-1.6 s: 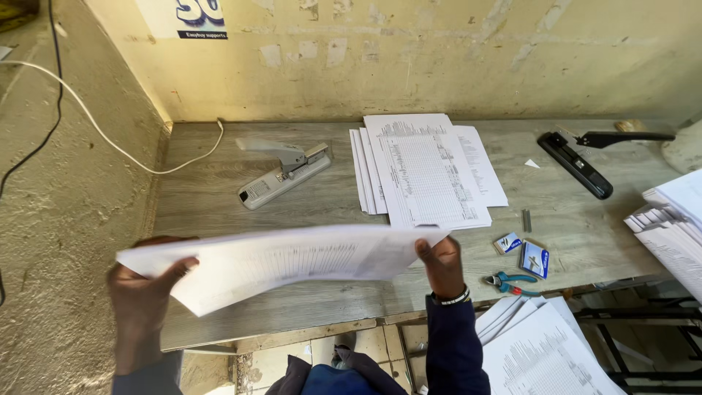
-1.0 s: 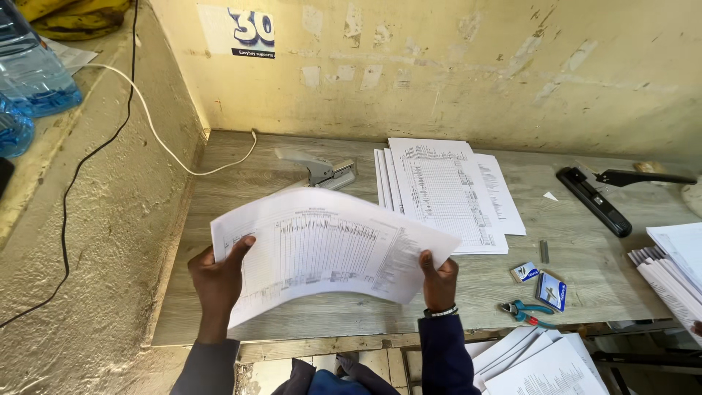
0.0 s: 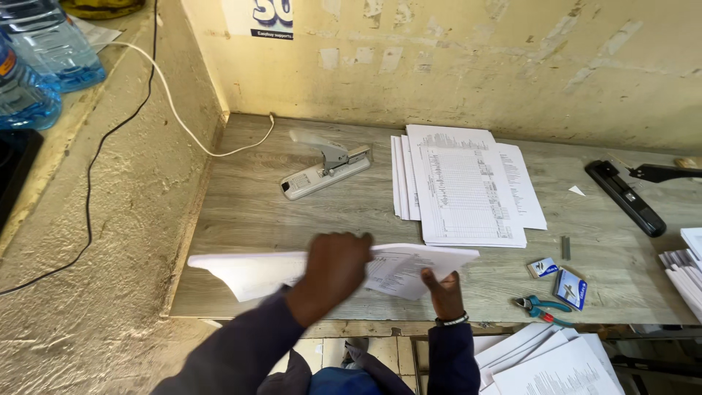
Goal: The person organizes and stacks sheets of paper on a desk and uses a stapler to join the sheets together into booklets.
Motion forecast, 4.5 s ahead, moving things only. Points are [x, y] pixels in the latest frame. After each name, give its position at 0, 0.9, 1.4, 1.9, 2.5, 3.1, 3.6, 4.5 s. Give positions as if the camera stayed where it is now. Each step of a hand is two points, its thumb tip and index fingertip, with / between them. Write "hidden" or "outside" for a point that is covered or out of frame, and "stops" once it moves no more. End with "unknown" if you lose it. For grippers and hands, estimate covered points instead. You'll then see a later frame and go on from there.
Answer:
bundle of printed sheets: [329, 270] [376, 210] [368, 252] [369, 253] [379, 206] [363, 238] [363, 204] [353, 226]
left hand: [364, 262]/[361, 258] [306, 232]/[298, 259] [308, 267]/[300, 260] [291, 244]/[290, 244] [314, 228]/[300, 259] [311, 263]/[297, 255] [319, 222]/[307, 226] [297, 197]/[292, 191]
right hand: [424, 276]/[427, 288] [453, 250]/[441, 249] [427, 279]/[426, 295] [433, 280]/[432, 300] [441, 240]/[430, 231] [407, 263]/[405, 255] [408, 242]/[410, 237] [389, 258]/[392, 250]

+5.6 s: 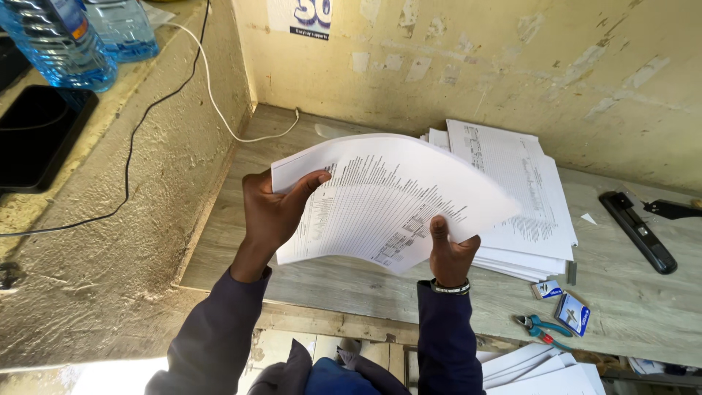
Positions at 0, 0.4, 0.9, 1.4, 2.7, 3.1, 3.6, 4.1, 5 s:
bundle of printed sheets: [375, 200] [361, 215] [358, 214] [362, 217] [351, 231] [349, 236] [350, 244] [350, 246] [356, 239]
left hand: [333, 180]/[323, 180] [319, 210]/[311, 207] [320, 217]/[306, 227] [335, 173]/[333, 162] [267, 224]/[257, 223] [283, 220]/[272, 224] [281, 246]/[268, 233] [278, 231]/[273, 218] [291, 254]/[278, 249]
right hand: [438, 225]/[443, 217] [408, 245]/[414, 238] [396, 251]/[401, 243] [395, 249]/[401, 240] [457, 244]/[454, 250] [442, 250]/[441, 243] [433, 267]/[438, 254] [434, 266]/[438, 254] [428, 267]/[432, 261]

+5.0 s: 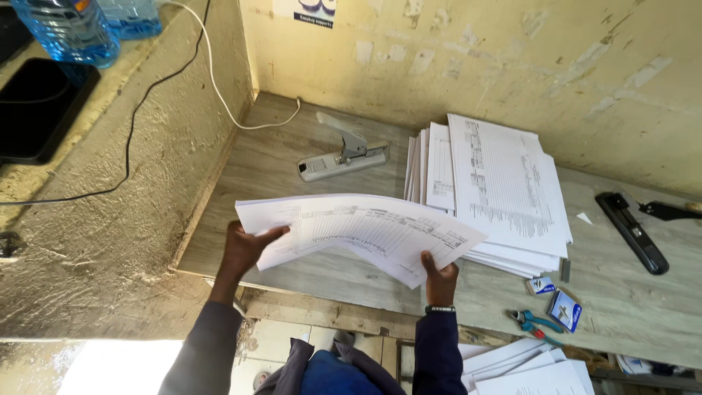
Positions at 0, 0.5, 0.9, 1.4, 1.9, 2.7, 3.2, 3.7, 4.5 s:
bundle of printed sheets: [353, 227] [351, 225] [336, 226] [390, 195] [384, 212] [372, 210] [370, 214] [371, 216] [208, 230]
left hand: [288, 239]/[275, 234] [294, 239]/[284, 232] [275, 229]/[243, 211] [325, 195]/[315, 217] [338, 219]/[328, 221] [330, 202]/[312, 210] [392, 187]/[397, 171] [387, 192]/[393, 170] [101, 251]/[116, 247]
right hand: [424, 257]/[428, 252] [436, 226]/[443, 221] [345, 211]/[347, 206] [462, 226]/[458, 234] [429, 244]/[428, 246] [410, 250]/[407, 256] [408, 247]/[406, 255] [406, 249]/[404, 256] [420, 213]/[408, 215]

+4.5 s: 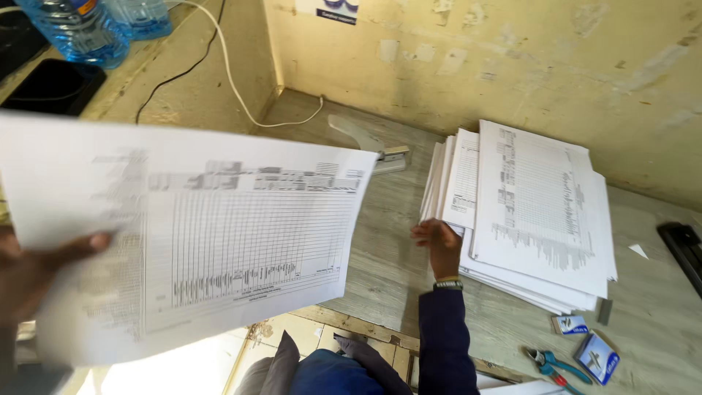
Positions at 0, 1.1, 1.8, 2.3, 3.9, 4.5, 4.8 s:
bundle of printed sheets: [203, 230] [275, 263] [284, 254] [283, 254] [282, 264] stops
grey heavy-duty stapler: [376, 157] [363, 191] [358, 192] [370, 200] [377, 206] [364, 205] [362, 206]
left hand: [95, 245]/[112, 242] [230, 308]/[218, 323] [225, 299]/[223, 312] [232, 296]/[230, 307] [243, 307]/[241, 311] [246, 312]/[241, 318] [249, 312]/[245, 317]
right hand: [435, 228]/[422, 228] [357, 200]/[351, 194] [363, 205]/[356, 199] [381, 222]/[369, 215] [472, 196]/[438, 201] [369, 224]/[364, 220] [363, 226]/[360, 219]

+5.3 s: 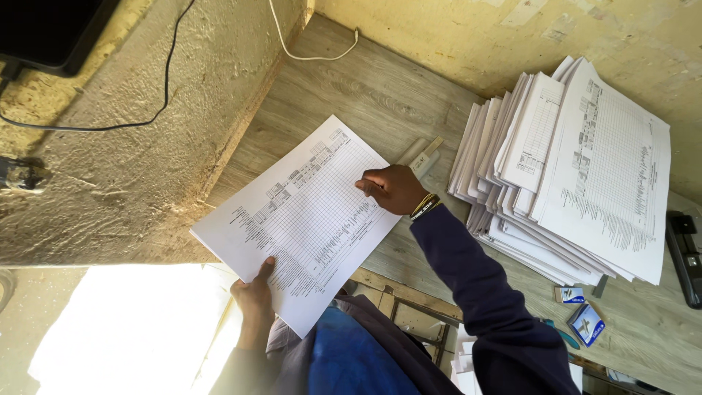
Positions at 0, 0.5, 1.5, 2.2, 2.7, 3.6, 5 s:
bundle of printed sheets: [305, 217] [308, 211] [328, 238] [332, 241] [331, 238] [316, 233] [308, 237]
grey heavy-duty stapler: [410, 165] [406, 164] [411, 176] [410, 178] [414, 166] [407, 179] [399, 175]
left hand: [274, 264]/[266, 267] [283, 254]/[268, 272] [291, 277]/[269, 294] [298, 286]/[285, 302] [298, 284]/[281, 298] [278, 265]/[262, 278] [258, 267]/[249, 274]
right hand: [362, 188]/[371, 201] [361, 195]/[359, 197] [395, 148]/[387, 163] [390, 153]/[385, 168] [371, 174]/[367, 184] [379, 140]/[373, 156] [370, 125]/[361, 137]

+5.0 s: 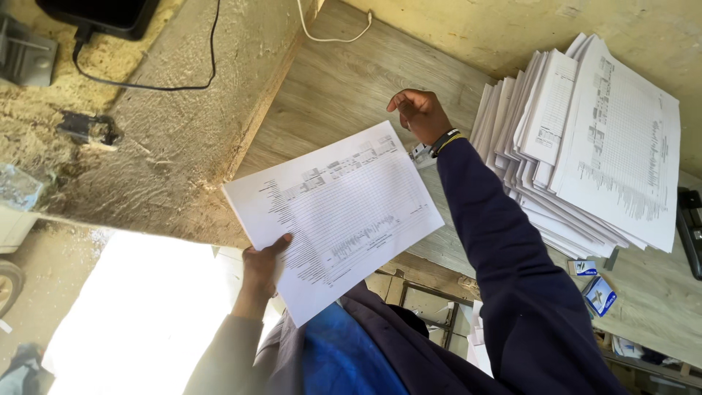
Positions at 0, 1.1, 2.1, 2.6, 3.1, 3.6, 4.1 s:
bundle of printed sheets: [332, 214] [344, 220] [346, 228] [341, 234] [330, 238] [338, 229] [332, 247]
grey heavy-duty stapler: [422, 149] [425, 149] [423, 154] [431, 151] [413, 160] [432, 158] [432, 158]
left hand: [286, 244]/[276, 252] [299, 245]/[291, 249] [304, 247]/[295, 251] [307, 245]/[292, 247] [301, 247]/[281, 251] [290, 254]/[283, 259] [282, 265]/[274, 264]
right hand: [396, 98]/[387, 111] [396, 102]/[388, 118] [385, 119]/[376, 128] [369, 130]/[360, 131] [355, 149]/[349, 146] [461, 177]/[453, 200] [394, 288]/[390, 274]

